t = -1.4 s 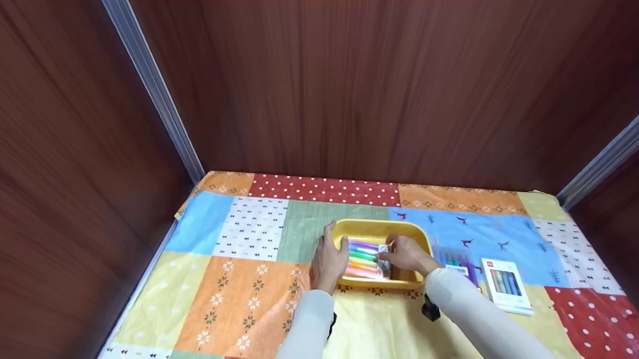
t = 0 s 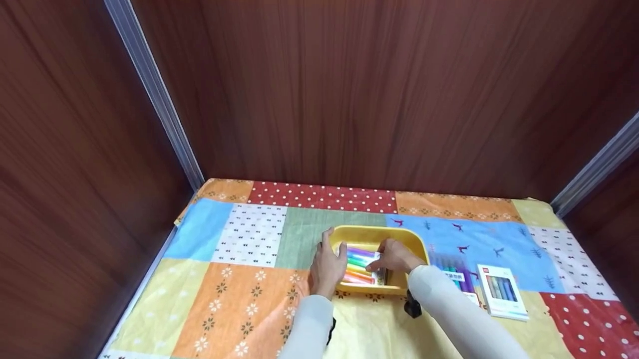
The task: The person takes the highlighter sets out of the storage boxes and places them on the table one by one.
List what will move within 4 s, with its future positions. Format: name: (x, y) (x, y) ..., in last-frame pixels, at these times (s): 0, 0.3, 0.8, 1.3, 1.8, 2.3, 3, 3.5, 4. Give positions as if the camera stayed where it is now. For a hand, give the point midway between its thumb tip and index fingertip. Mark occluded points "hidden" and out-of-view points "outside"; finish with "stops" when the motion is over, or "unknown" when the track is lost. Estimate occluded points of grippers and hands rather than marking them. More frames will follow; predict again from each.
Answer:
clear pack of rainbow highlighters: (362, 266) (364, 265) (364, 264) (367, 262) (370, 260) (374, 259) (382, 256) (389, 252) (396, 246)
right hand: (375, 260) (376, 257) (379, 255) (385, 257) (392, 254) (390, 253) (397, 249) (405, 244) (411, 238)

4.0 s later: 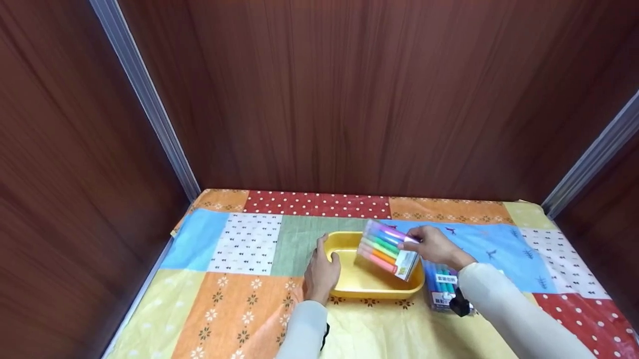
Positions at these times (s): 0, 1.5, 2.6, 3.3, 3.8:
clear pack of rainbow highlighters: (388, 250) (412, 241) (451, 240) (492, 245) (521, 257)
right hand: (403, 242) (430, 238) (466, 235) (508, 242) (538, 255)

